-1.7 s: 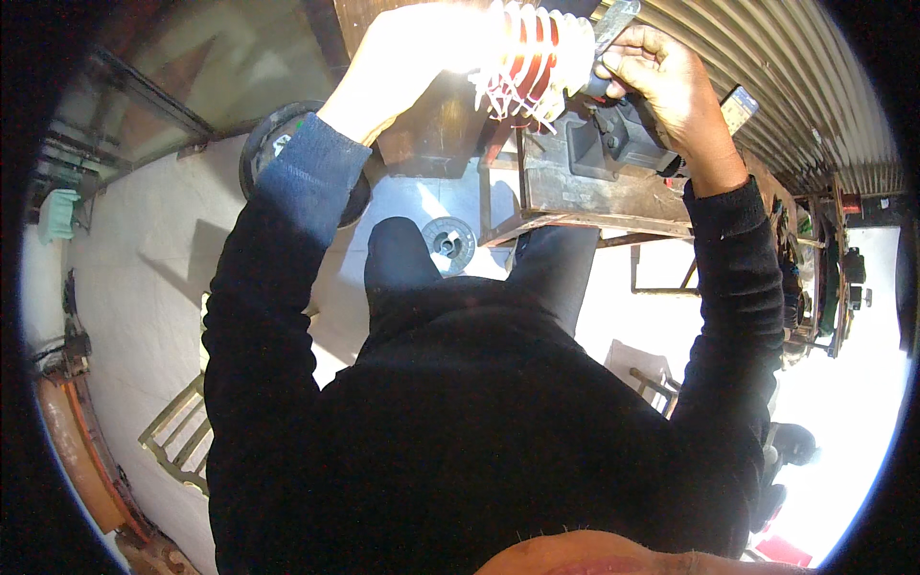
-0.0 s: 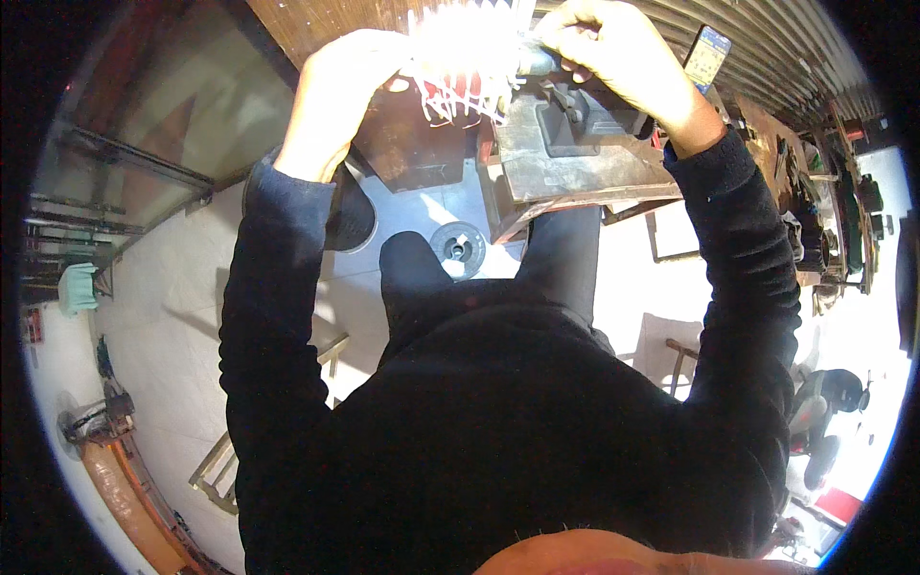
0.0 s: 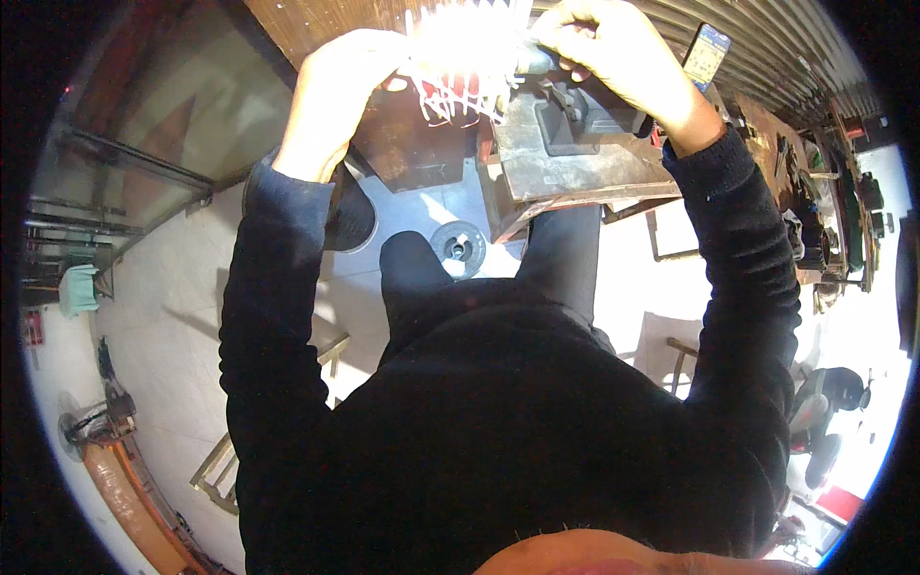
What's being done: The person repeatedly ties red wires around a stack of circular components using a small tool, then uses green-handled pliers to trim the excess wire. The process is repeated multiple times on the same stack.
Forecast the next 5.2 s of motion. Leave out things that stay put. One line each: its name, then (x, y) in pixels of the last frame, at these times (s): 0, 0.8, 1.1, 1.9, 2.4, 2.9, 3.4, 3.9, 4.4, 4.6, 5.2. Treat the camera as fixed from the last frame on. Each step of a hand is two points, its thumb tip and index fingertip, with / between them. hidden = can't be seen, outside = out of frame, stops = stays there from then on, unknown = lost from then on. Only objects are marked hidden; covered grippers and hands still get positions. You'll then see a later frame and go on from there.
long metal bolt: hidden (395, 50) (388, 53) hidden hidden (352, 52) (363, 84) (520, 158) (634, 186) (670, 168) (646, 133)
red wire coil: (428, 65) (419, 47) (418, 45) hidden hidden hidden hidden (418, 42) (418, 42) hidden hidden
left hand: (392, 53)/(403, 46) (377, 47)/(388, 43) (354, 53)/(369, 50) (341, 62)/(357, 51) (359, 66)/(372, 62) (322, 53)/(329, 101) (301, 101)/(330, 128) (461, 161)/(470, 175) (567, 178)/(563, 159) (439, 43)/(420, 7) outside
right hand: (556, 38)/(549, 40) (553, 37)/(514, 33) (537, 35)/(514, 31) (532, 43)/(538, 44) (539, 36)/(546, 43) (544, 38)/(548, 45) (535, 44)/(538, 46) (572, 170)/(562, 156) (632, 195)/(627, 178) (676, 169)/(667, 173) (644, 133)/(647, 144)

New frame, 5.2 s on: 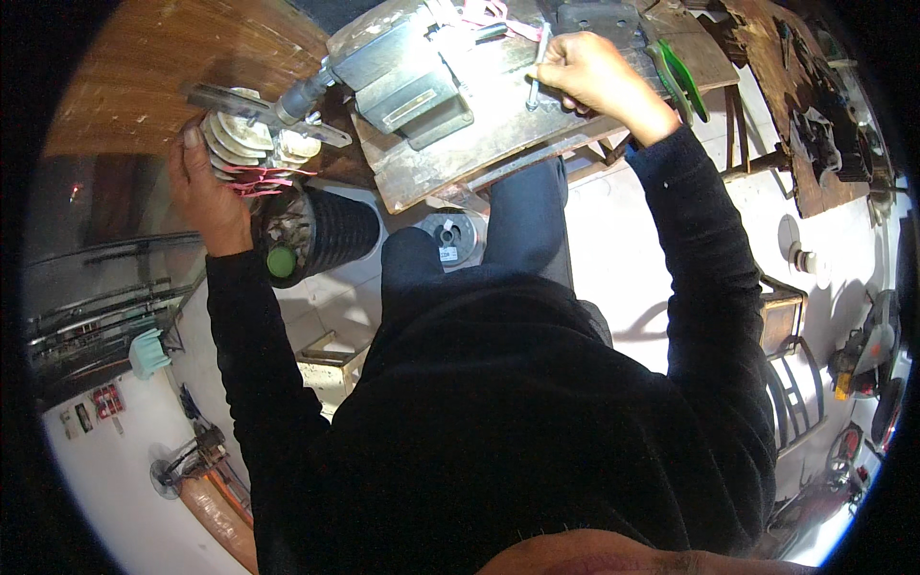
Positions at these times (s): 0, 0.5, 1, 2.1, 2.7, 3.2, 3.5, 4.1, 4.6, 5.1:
stack of white discs wound with red wire: (256, 144) (254, 143) (250, 143) (234, 152) (255, 140) (245, 138) (229, 155) (202, 186) (217, 174) (220, 180)
long metal bolt: (538, 68) (524, 74) (510, 82) hidden hidden hidden hidden hidden hidden hidden
red wire coil: hidden hidden hidden hidden hidden hidden hidden hidden (215, 183) (241, 173)
left hand: (187, 135)/(204, 116) (189, 134)/(205, 118) (189, 133)/(205, 113) (244, 140)/(249, 125) (255, 158)/(255, 142) (264, 183)/(253, 175) (263, 179)/(250, 173) (234, 174)/(220, 159) (217, 178)/(216, 153) (239, 167)/(246, 146)
right hand: (533, 70)/(552, 79) (519, 64)/(529, 52) (558, 62)/(549, 53) (219, 143)/(212, 122) (223, 133)/(215, 104) (232, 165)/(196, 108) (214, 194)/(181, 181) (180, 258)/(172, 243) (192, 202)/(193, 186) (219, 181)/(215, 159)

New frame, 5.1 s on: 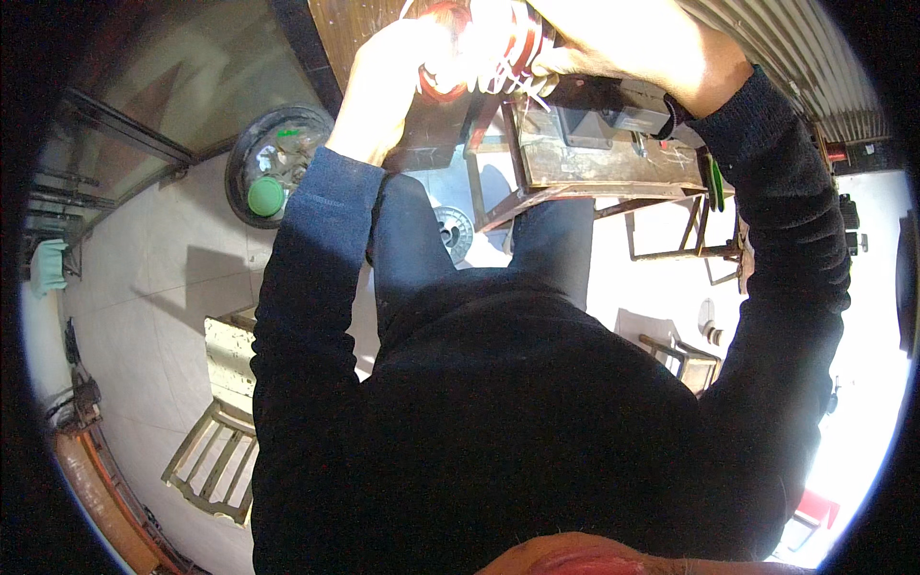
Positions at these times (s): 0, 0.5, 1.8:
stack of white discs wound with red wire: (509, 40) (524, 37) (535, 39)
left hand: (434, 43)/(449, 31) (454, 36)/(464, 23) (501, 58)/(481, 71)

